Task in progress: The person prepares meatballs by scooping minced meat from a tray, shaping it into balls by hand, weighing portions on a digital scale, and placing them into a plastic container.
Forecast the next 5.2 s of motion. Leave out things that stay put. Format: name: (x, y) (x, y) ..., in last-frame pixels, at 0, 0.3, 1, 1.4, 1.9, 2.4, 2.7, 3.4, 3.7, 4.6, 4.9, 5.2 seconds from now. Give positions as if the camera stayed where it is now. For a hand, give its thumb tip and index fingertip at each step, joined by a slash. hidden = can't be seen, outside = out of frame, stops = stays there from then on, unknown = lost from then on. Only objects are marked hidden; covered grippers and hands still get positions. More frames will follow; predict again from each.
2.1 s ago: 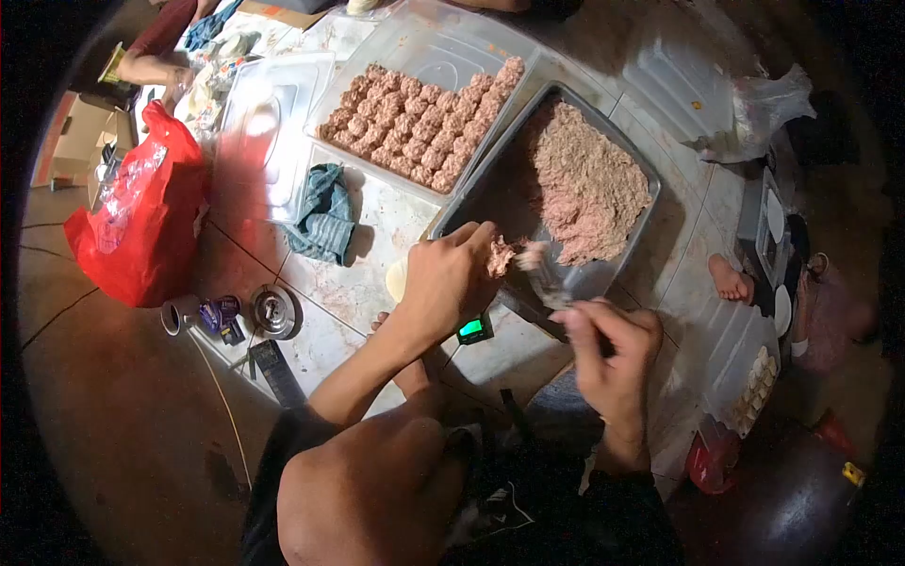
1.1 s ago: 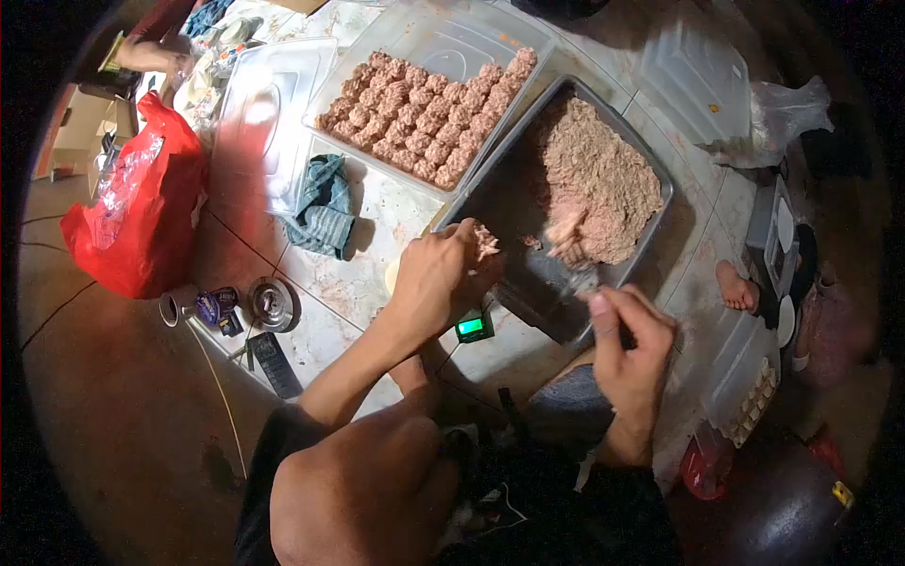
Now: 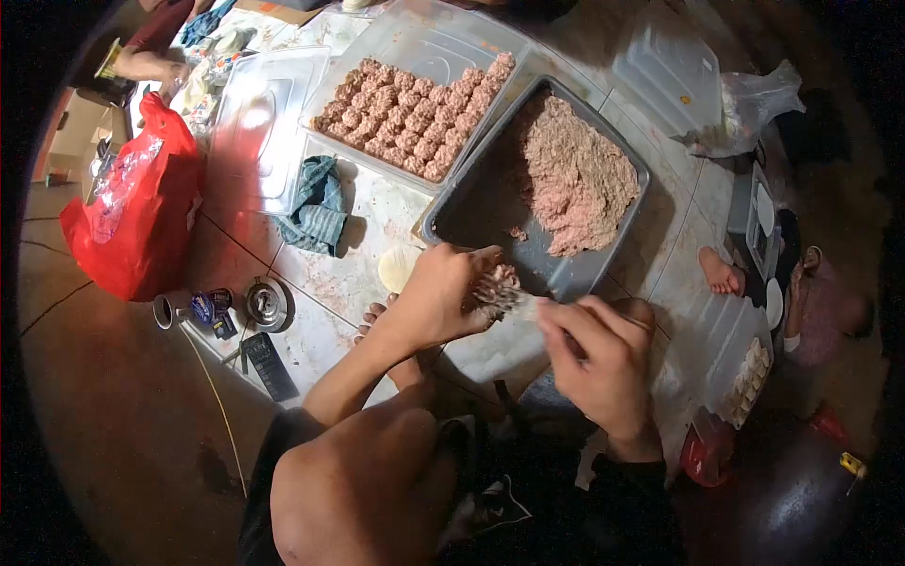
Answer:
fork with blue handle: (532, 307) (555, 290) (594, 250) (555, 260) (594, 266) (525, 284) (533, 289) (528, 280) (584, 257) (560, 239) hidden hidden
minced meat dumpling in round wrapper: (496, 284) (476, 259) (476, 241) (470, 251) (476, 266) (478, 259) (482, 263) (481, 257) (461, 259) (461, 286) (461, 294) (462, 300)
left hand: (486, 300)/(485, 263) (513, 291)/(504, 264) (506, 258)/(484, 235) (499, 273)/(488, 254) (510, 288)/(496, 260) (482, 271)/(488, 229) (491, 246)/(494, 223) (478, 272)/(473, 243) (486, 278)/(472, 260) (457, 315)/(467, 284) (459, 333)/(475, 291) (421, 281)/(412, 264)
right hand: (559, 320)/(558, 308) (571, 306)/(568, 288) (609, 263)/(611, 248) (573, 276)/(576, 272) (597, 284)/(597, 276) (542, 299)/(550, 295) (553, 298)/(556, 290) (538, 288)/(545, 284) (595, 274)/(600, 270) (559, 256)/(560, 238) (561, 263)/(561, 251) (569, 265)/(571, 259)

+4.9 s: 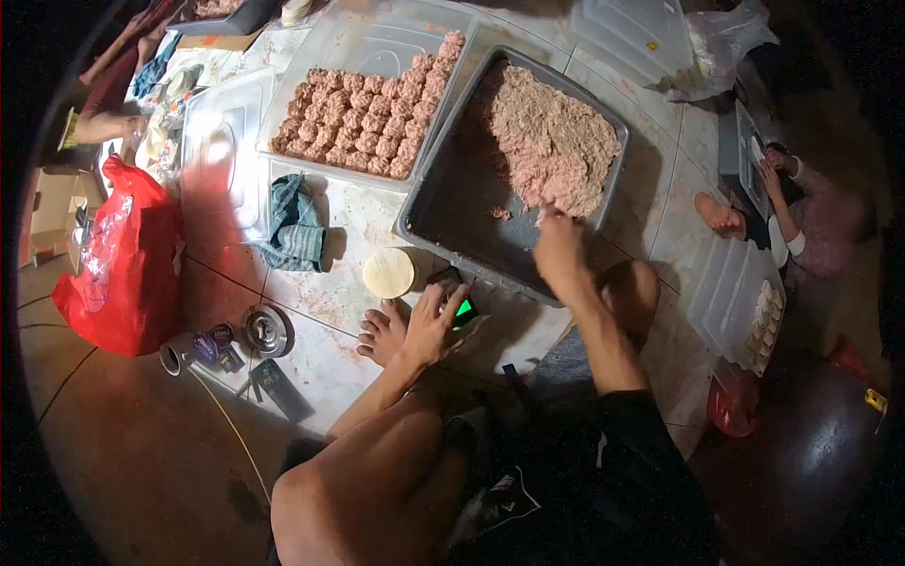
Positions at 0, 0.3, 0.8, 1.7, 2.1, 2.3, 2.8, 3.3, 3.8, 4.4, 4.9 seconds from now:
fork with blue handle: hidden hidden hidden (508, 212) (476, 251) (494, 256) (484, 268) (469, 258) (490, 247) (522, 198) (497, 262)
minced meat dumpling in round wrapper: hidden hidden hidden (374, 216) (433, 229) (424, 227) (412, 221) (415, 220) (414, 236) (465, 262) (462, 279)
left hand: (457, 326)/(463, 282) (404, 284)/(392, 268) (379, 270)/(376, 261) (331, 206)/(368, 188) (356, 212)/(434, 201) (349, 214)/(422, 198) (349, 209)/(414, 190) (348, 205)/(419, 191) (346, 214)/(418, 203) (494, 275)/(474, 246) (483, 299)/(468, 255)
right hand: (549, 236)/(548, 224) (558, 238)/(559, 231) (547, 245)/(545, 225) (517, 226)/(512, 207) (494, 266)/(485, 251) (514, 273)/(508, 259) (504, 287)/(499, 271) (489, 271)/(480, 258) (508, 250)/(505, 230) (537, 203)/(532, 211) (523, 278)/(505, 264)

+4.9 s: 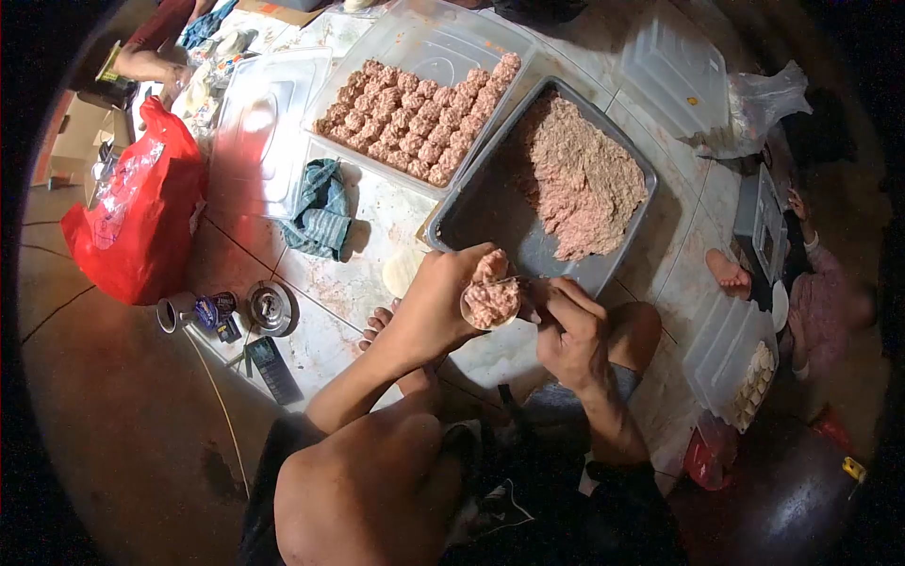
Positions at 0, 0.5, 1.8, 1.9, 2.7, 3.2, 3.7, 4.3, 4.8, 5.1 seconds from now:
fork with blue handle: (525, 283) (558, 292) (540, 306) (522, 299) (605, 207) (554, 289) (524, 308) (543, 296) (586, 251) (617, 223)
minced meat dumpling in round wrapper: (491, 293) (473, 238) (472, 267) (487, 265) (486, 271) (497, 279) (489, 281) (486, 272) (454, 238) (444, 261)
left hand: (507, 315)/(500, 271) (528, 285)/(495, 234) (492, 277)/(474, 251) (490, 289)/(485, 257) (500, 283)/(487, 265) (510, 306)/(498, 289) (493, 289)/(477, 262) (492, 288)/(479, 261) (490, 242)/(462, 244) (475, 259)/(451, 252)
right hand: (546, 302)/(532, 286) (579, 316)/(572, 295) (558, 317)/(561, 315) (537, 305)/(542, 306) (612, 210)/(615, 205) (557, 309)/(562, 296) (535, 327)/(542, 315) (548, 315)/(551, 300) (595, 263)/(600, 267) (620, 231)/(623, 233)

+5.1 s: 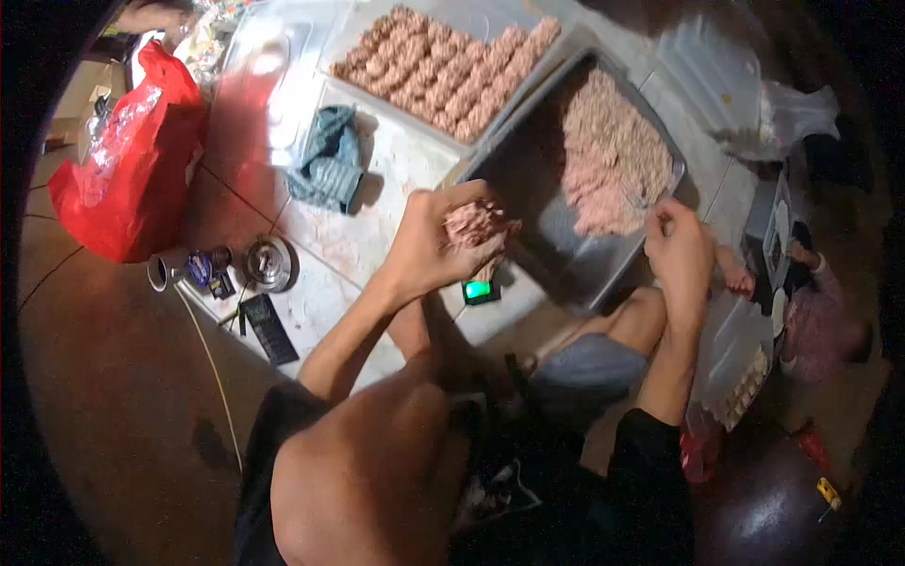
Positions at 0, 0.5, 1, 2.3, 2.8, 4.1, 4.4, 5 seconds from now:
fork with blue handle: (651, 208) (624, 243) (552, 202) stops
minced meat dumpling in round wrapper: (481, 273) (481, 273) (482, 280) (510, 29) hidden hidden (523, 26) (523, 26)
minced meat dumpling in round wrapper: (474, 225) (485, 213) (422, 214) hidden (481, 285) (477, 271) (487, 265) (514, 251)
left hand: (511, 228)/(484, 217) (517, 247)/(490, 234) (478, 226)/(440, 215) (482, 307)/(483, 279) (436, 303)/(420, 301) (437, 306)/(424, 304) (438, 312)/(428, 303) (551, 277)/(536, 247)
right hand: (655, 217)/(657, 219) (622, 261)/(624, 255) (472, 308)/(469, 280) outside/(518, 17) (550, 214)/(539, 205) (493, 294)/(480, 266) (472, 282)/(464, 268) (549, 206)/(562, 206)

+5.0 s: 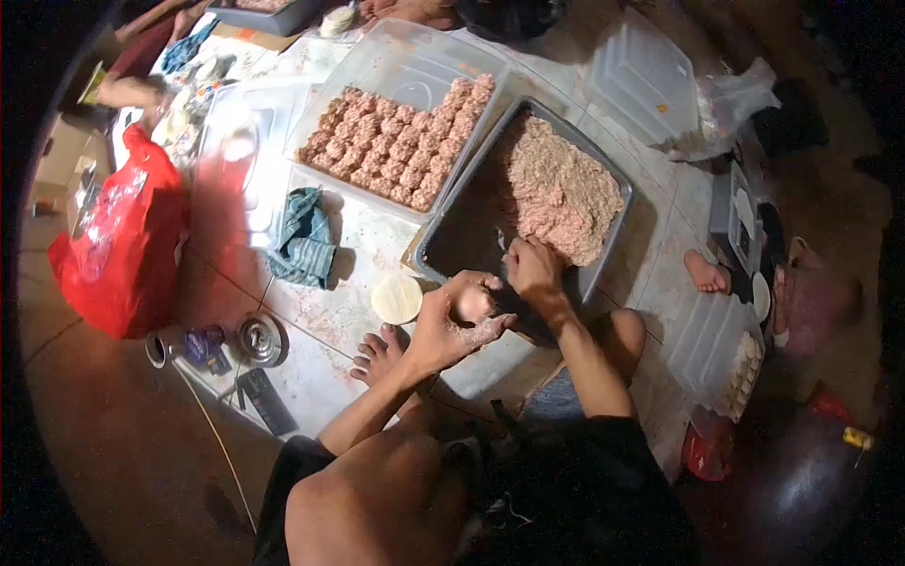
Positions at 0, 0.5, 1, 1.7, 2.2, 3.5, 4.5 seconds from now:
fork with blue handle: (505, 250) (526, 333) (609, 264) (542, 319) (561, 280) (562, 199) hidden
minced meat dumpling in round wrapper: (474, 301) (472, 310) (468, 289) (465, 302) (448, 289) (475, 73) (470, 74)
left hand: (509, 319)/(492, 295) (481, 317)/(472, 300) (491, 300)/(466, 290) (485, 334)/(475, 302) (474, 311)/(454, 294) (366, 253)/(360, 247) (425, 304)/(412, 286)
right hand: (507, 254)/(519, 252) (544, 337)/(546, 334) (601, 279)/(597, 282) (567, 313)/(572, 317) (586, 293)/(585, 286) (479, 76)/(465, 59) (581, 181)/(587, 177)

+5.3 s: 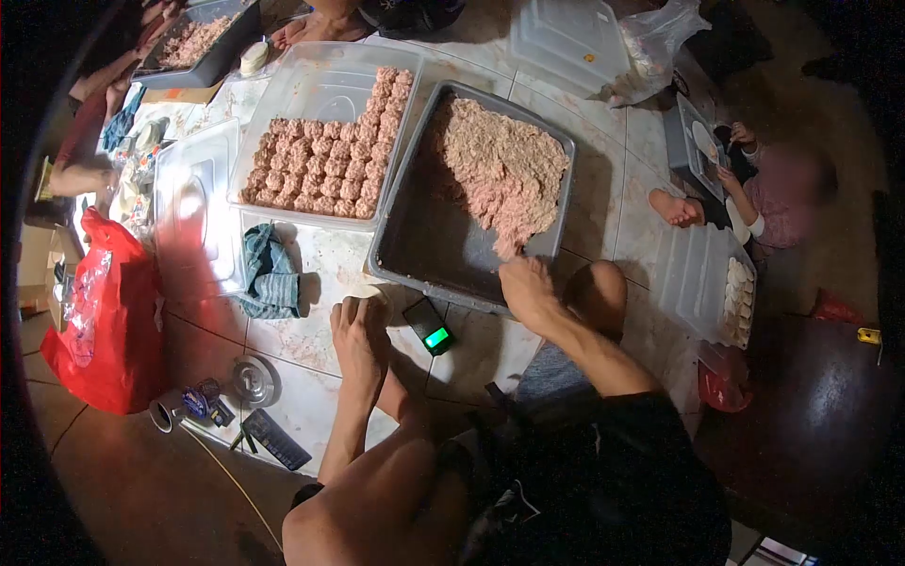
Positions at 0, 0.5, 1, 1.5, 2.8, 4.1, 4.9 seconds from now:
fork with blue handle: hidden hidden (464, 238) (436, 268) hidden (434, 238) (457, 283)
minced meat dumpling in round wrapper: hidden (346, 317) (354, 268) (405, 255) (356, 252) (447, 315) (435, 297)
left hand: (379, 317)/(377, 303) (348, 307)/(347, 301) (327, 252)/(353, 237) (336, 244)/(407, 225) (321, 234)/(360, 221) (453, 297)/(452, 275) (453, 316)/(457, 268)
right hand: (512, 271)/(512, 275) (509, 259)/(513, 260) (483, 256)/(474, 249) (460, 280)/(453, 269) (471, 213)/(470, 211) (445, 255)/(455, 264) (491, 286)/(468, 274)

